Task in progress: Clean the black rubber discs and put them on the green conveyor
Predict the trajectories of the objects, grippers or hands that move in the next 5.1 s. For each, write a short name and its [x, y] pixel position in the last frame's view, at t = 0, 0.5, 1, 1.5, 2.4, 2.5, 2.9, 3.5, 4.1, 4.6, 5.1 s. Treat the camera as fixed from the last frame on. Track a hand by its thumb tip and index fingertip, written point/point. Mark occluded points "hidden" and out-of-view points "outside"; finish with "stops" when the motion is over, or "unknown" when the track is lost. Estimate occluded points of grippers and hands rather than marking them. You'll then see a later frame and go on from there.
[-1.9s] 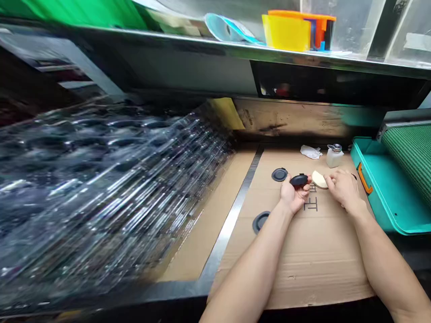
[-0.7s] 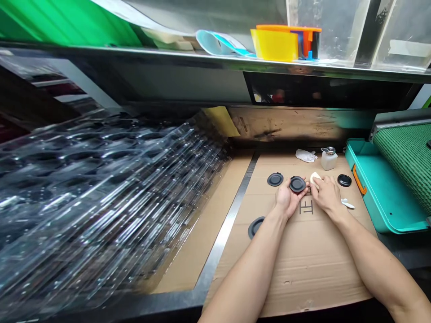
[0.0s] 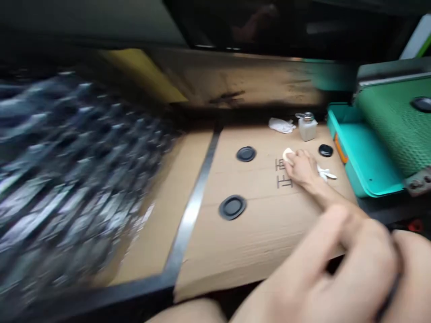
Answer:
black rubber disc: [277, 160] [281, 162] [276, 158] [275, 158] [272, 158] [271, 158] [245, 152] [253, 154] [246, 148] [244, 148] [242, 148]
black rubber disc: [422, 104] [422, 104] [422, 104] [422, 104] [422, 104] [422, 104] [422, 104] [422, 104] [422, 104] [422, 104] [314, 127]

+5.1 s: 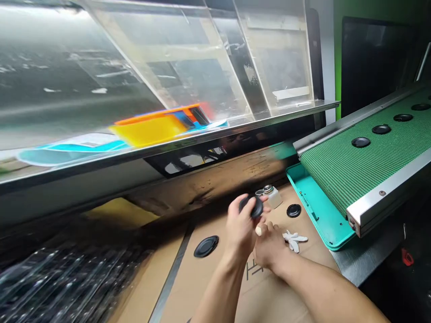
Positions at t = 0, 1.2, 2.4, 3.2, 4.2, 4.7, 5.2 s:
black rubber disc: [251, 207] hidden [243, 239] [245, 240] [237, 239] [240, 238] [247, 235]
cream half-round sponge: [259, 230] [231, 245] [238, 245] [235, 237] [256, 233] stops
small white cloth: [294, 240] [294, 240] [294, 240] [294, 240] [294, 240] [282, 217] [245, 226]
left hand: [255, 195]/[248, 197] [239, 231]/[249, 218] [240, 229]/[249, 218] [240, 228]/[249, 216] [225, 237]/[234, 223] [231, 229]/[236, 224] [241, 230]/[246, 226]
right hand: [255, 247]/[254, 237] [244, 243]/[241, 234] [244, 250]/[246, 231] [248, 236]/[246, 221] [265, 218]/[272, 212] [285, 210]/[288, 211] [255, 222]/[257, 224]

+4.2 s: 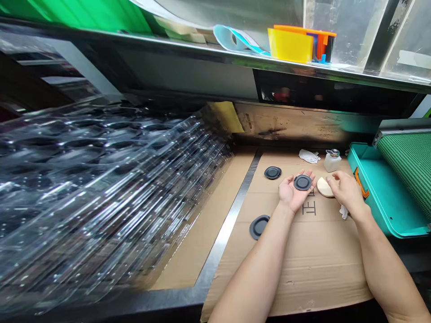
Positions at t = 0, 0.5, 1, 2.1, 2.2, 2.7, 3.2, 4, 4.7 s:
black rubber disc: [302, 182] [306, 183] [315, 184] [316, 193] [316, 193] [315, 192] [316, 192] [307, 186] [313, 187]
small white cloth: [344, 211] [345, 186] [324, 178] [320, 181] [321, 181] [322, 181] [321, 181] [332, 180] hidden
left hand: [294, 176]/[302, 169] [302, 173]/[305, 171] [308, 178]/[316, 176] [317, 176]/[321, 189] [317, 176]/[322, 188] [316, 178]/[321, 190] [317, 177]/[321, 190] [303, 179]/[314, 182] [308, 177]/[317, 177]
right hand: [329, 179]/[332, 177] [344, 181]/[344, 183] [325, 178]/[322, 180] [322, 185]/[321, 188] [322, 187]/[322, 189] [321, 186]/[321, 189] [321, 186]/[320, 190] [329, 178]/[327, 182] [340, 185]/[341, 187]

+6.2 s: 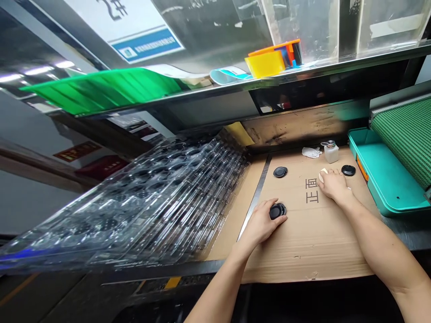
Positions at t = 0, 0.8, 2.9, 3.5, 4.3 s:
black rubber disc: [277, 211] [270, 213] [268, 205] stops
black rubber disc: hidden hidden [389, 129] [300, 178] [304, 175]
cream half-round sponge: [323, 175] [323, 174] hidden [306, 170] [303, 168]
left hand: [284, 215]/[279, 199] [261, 206]/[277, 204] [392, 130]/[382, 122] [300, 169]/[301, 168] [305, 170]/[312, 167]

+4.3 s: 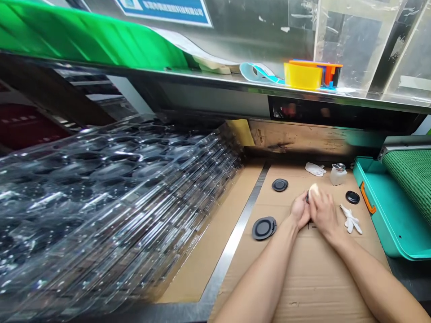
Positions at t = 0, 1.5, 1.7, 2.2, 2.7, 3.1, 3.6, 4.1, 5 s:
black rubber disc: [308, 196] [314, 197] [311, 199] [315, 195] [314, 199] [314, 197] [304, 193] [298, 198] [308, 198]
cream half-round sponge: [313, 191] [320, 188] [316, 197] [325, 187] [325, 190] [325, 188] [318, 210] [319, 205] [319, 205]
small white cloth: [351, 220] [351, 220] [351, 220] [351, 220] [351, 220] [351, 220] [351, 220] [351, 223] [341, 164]
left hand: [309, 191]/[318, 189] [311, 191]/[318, 190] [311, 191]/[318, 191] [310, 191]/[318, 191] [309, 192]/[317, 191] [309, 192]/[316, 190] [301, 186]/[306, 185] [288, 185]/[303, 192] [303, 185]/[312, 191]
right hand: [312, 199]/[310, 191] [317, 196]/[319, 188] [316, 197]/[319, 188] [318, 197]/[321, 187] [320, 197]/[322, 187] [318, 197]/[320, 190] [311, 207]/[311, 201] [344, 207]/[351, 210] [346, 165]/[344, 163]

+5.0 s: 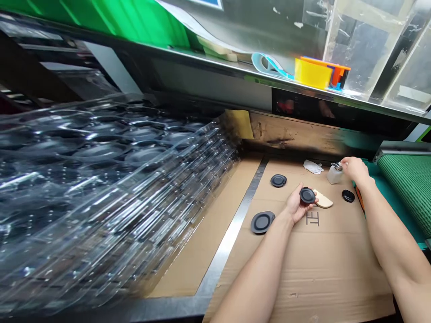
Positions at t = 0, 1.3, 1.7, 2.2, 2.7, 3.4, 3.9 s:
black rubber disc: [307, 195] [312, 201] stops
small white cloth: [340, 164] [315, 192] [316, 192] [317, 193] [317, 193] [319, 194] [322, 199]
left hand: [303, 182]/[311, 188] [309, 185]/[317, 197] [310, 189]/[319, 202] [308, 189]/[316, 200] [311, 191]/[319, 206] [312, 193]/[319, 205] [309, 193]/[318, 199]
right hand: [345, 165]/[342, 164] [317, 195]/[314, 194] [317, 197]/[315, 201] [317, 197]/[314, 198] [317, 198]/[317, 202] stops

